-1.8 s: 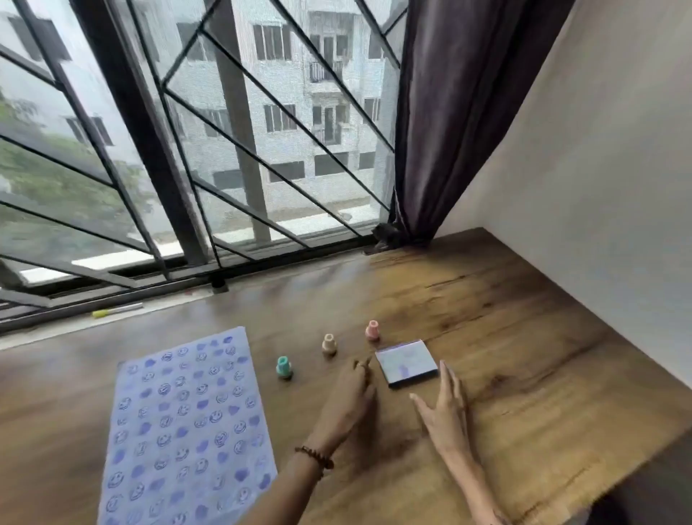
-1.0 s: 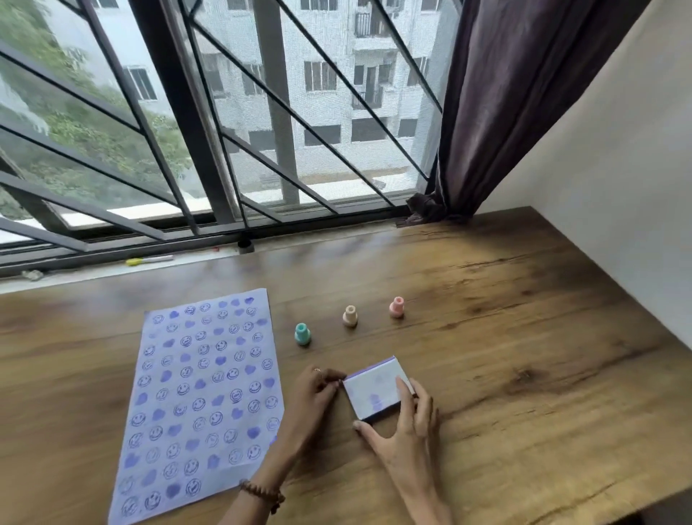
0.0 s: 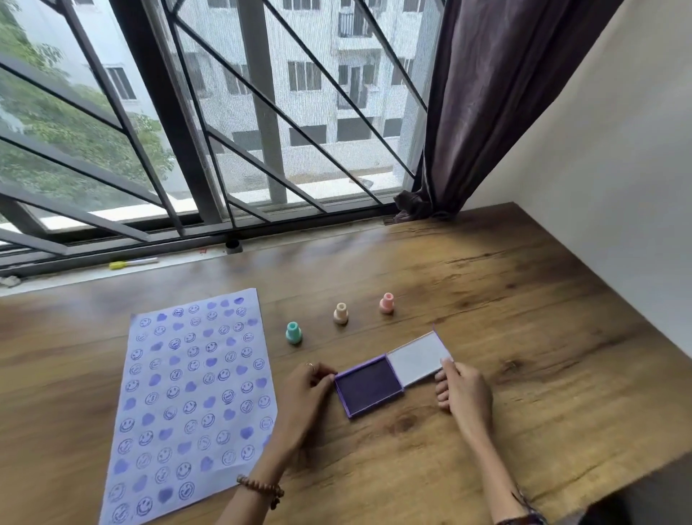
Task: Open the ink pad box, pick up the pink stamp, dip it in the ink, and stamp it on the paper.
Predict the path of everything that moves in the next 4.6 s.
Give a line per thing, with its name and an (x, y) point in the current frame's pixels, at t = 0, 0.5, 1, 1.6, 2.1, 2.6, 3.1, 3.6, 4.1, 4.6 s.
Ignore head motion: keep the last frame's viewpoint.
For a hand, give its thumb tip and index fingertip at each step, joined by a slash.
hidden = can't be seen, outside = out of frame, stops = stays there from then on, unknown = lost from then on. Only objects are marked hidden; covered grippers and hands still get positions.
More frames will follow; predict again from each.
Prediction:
pink stamp: (387, 303) (387, 303) (381, 320) (373, 354) (360, 384) (349, 388) (349, 383) (216, 480) (202, 483) (207, 483)
stamp cap with yellow smiley: hidden hidden (370, 324) (317, 375) hidden hidden hidden (310, 391) stops
left hand: (333, 378)/(340, 378) (376, 323)/(380, 317) (372, 323)/(376, 315) (322, 373)/(325, 375) (348, 415)/(331, 363) (351, 414)/(334, 366) (354, 418)/(337, 366) (197, 451)/(208, 415) (202, 463)/(207, 415) (201, 466)/(205, 414)
right hand: (444, 359)/(436, 383) (392, 302)/(393, 288) (381, 320)/(379, 312) (379, 351)/(371, 352) (358, 381)/(356, 376) (348, 384)/(346, 385) (355, 380)/(356, 383) (210, 478)/(208, 478) (199, 468)/(204, 467) (201, 469)/(208, 466)

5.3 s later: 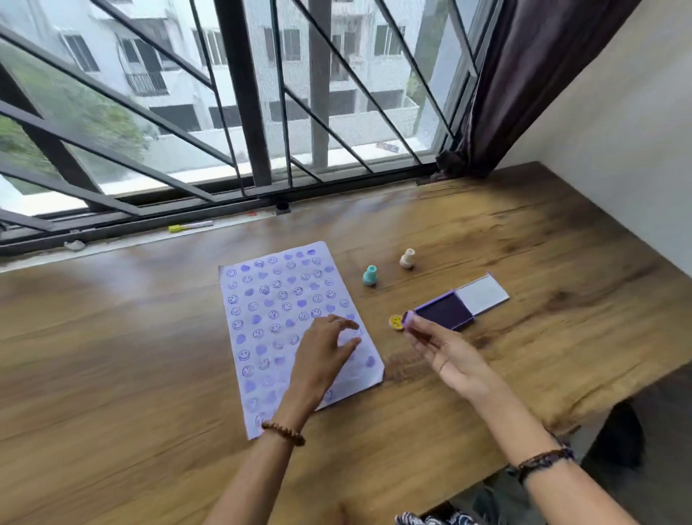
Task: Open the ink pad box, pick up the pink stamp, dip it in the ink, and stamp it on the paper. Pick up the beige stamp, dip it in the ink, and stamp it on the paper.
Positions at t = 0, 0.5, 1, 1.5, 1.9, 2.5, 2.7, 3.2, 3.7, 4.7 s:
pink stamp: (411, 322) (429, 302) (429, 282) (455, 255) (448, 244) stops
beige stamp: (408, 259) (408, 259) (408, 259) (408, 259) (408, 259) (408, 258) (418, 259) (450, 276) (457, 308) (428, 314)
stamp cap with yellow smiley: (397, 322) (401, 305) (417, 283) hidden hidden hidden hidden hidden hidden hidden
stamp cap with red heart: hidden hidden hidden hidden hidden hidden hidden (431, 281) (399, 321) hidden
left hand: (356, 335)/(357, 324) (403, 307)/(401, 303) (416, 286)/(425, 281) (451, 263)/(449, 259) (454, 257)/(454, 242) (403, 267)/(408, 256) (407, 264)/(415, 258) (436, 284)/(434, 275) (411, 328)/(407, 301) (431, 337)/(415, 301)
right hand: (412, 321)/(407, 317) (424, 307)/(424, 295) (426, 283)/(424, 278) (449, 261)/(450, 253) (447, 246)/(447, 242) (414, 267)/(409, 255) (415, 264)/(417, 257) (455, 267)/(449, 283) (462, 308)/(459, 302) (431, 305)/(428, 308)

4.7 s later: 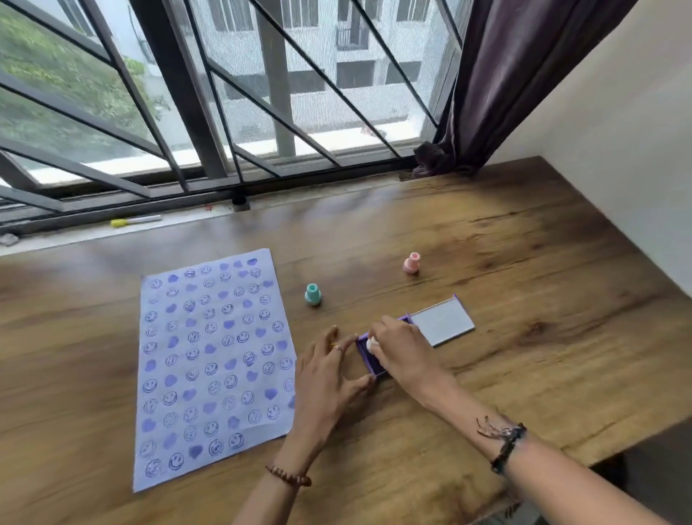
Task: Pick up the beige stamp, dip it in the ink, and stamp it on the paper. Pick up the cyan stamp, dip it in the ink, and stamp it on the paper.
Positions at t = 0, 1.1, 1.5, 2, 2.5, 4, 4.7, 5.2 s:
beige stamp: (372, 345) (250, 434) (251, 435) (255, 427) (368, 346) (374, 296) (370, 274) (370, 274)
cyan stamp: (313, 293) (313, 293) (313, 293) (313, 293) (313, 293) (313, 293) (313, 293) (327, 294)
left hand: (371, 374)/(359, 329) (242, 404)/(247, 373) (255, 419)/(254, 367) (247, 403)/(249, 373) (334, 362)/(337, 336) (372, 303)/(368, 294) (325, 305)/(332, 323) (312, 298)/(315, 290)
right hand: (376, 335)/(374, 337) (248, 427)/(250, 419) (246, 422)/(247, 420) (253, 425)/(253, 420) (368, 346)/(364, 349) (371, 304)/(368, 292) (367, 303)/(369, 292) (322, 302)/(321, 289)

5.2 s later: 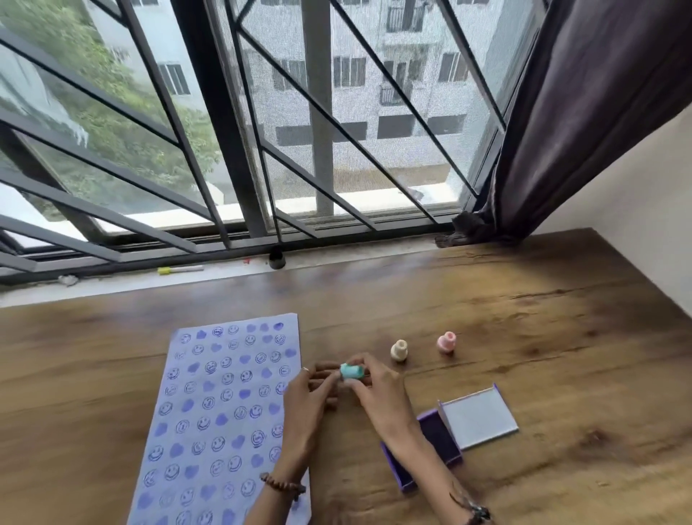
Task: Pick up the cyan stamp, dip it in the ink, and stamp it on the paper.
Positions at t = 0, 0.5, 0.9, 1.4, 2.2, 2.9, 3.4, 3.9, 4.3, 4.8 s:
cyan stamp: (353, 371) (404, 414) (446, 448) (449, 448) (434, 447) outside outside outside (335, 511) (403, 462)
stamp cap with yellow-green face: (343, 371) (368, 411) (361, 433) stops
left hand: (337, 374)/(340, 366) (368, 422)/(372, 402) (389, 456)/(379, 406) (414, 475)/(388, 408) (412, 474)/(390, 408) (261, 495)/(269, 447) (270, 512)/(269, 451) (271, 513)/(269, 451) (269, 501)/(269, 459) (359, 436)/(370, 410)
right hand: (347, 380)/(347, 364) (412, 399)/(401, 419) (452, 445)/(446, 439) (451, 452)/(444, 426) (451, 453)/(440, 444) outside/(289, 521) outside/(279, 517) outside (328, 516)/(327, 508) (399, 461)/(394, 465)

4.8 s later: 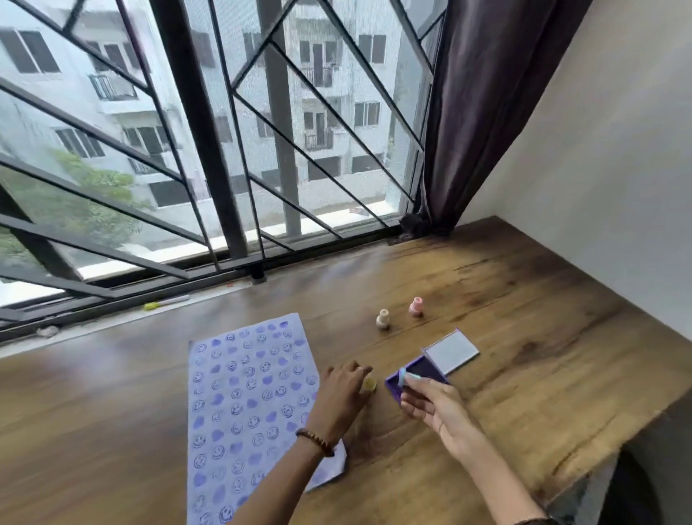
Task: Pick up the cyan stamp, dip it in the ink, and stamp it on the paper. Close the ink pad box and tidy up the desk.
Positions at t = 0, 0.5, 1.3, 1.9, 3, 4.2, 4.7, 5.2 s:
white ink pad lid: (452, 352) (452, 352) (452, 352) (452, 352) (449, 351) (422, 380) (422, 392) (421, 386)
cyan stamp: (408, 377) (398, 360) (384, 343) (354, 329) (343, 335) stops
stamp cap with yellow-green face: (369, 384) (381, 363) (372, 349) hidden hidden hidden hidden hidden
left hand: (369, 380)/(372, 362) (379, 362)/(390, 361) (371, 347)/(378, 342) (354, 339)/(353, 329) (447, 380)/(419, 339) (377, 392)/(383, 373) stops
right hand: (404, 379)/(402, 381) (398, 372)/(397, 357) (382, 351)/(380, 339) (354, 334)/(351, 326) (454, 360)/(475, 345) (404, 398)/(417, 367) (402, 412)/(421, 376) (402, 403)/(419, 369)

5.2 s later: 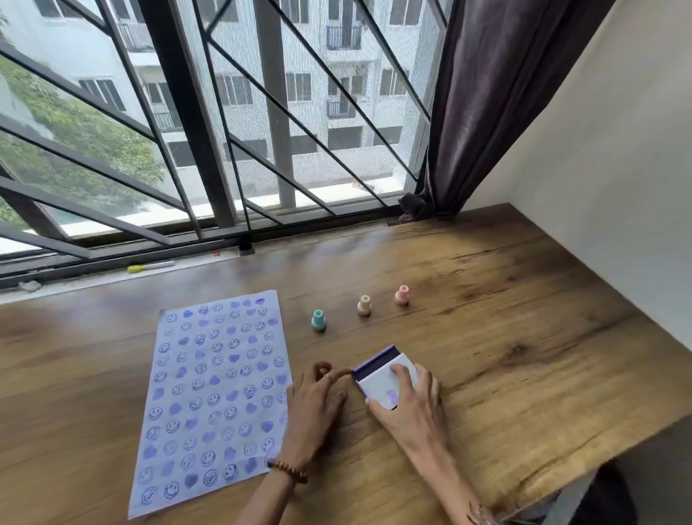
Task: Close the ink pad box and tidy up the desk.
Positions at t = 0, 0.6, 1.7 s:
white ink pad lid: (389, 382) (385, 369) (438, 327)
left hand: (343, 387)/(352, 364) (357, 436)/(374, 395) (311, 400)/(316, 369)
right hand: (368, 397)/(393, 362) (397, 387)/(395, 380) (316, 423)/(319, 395)

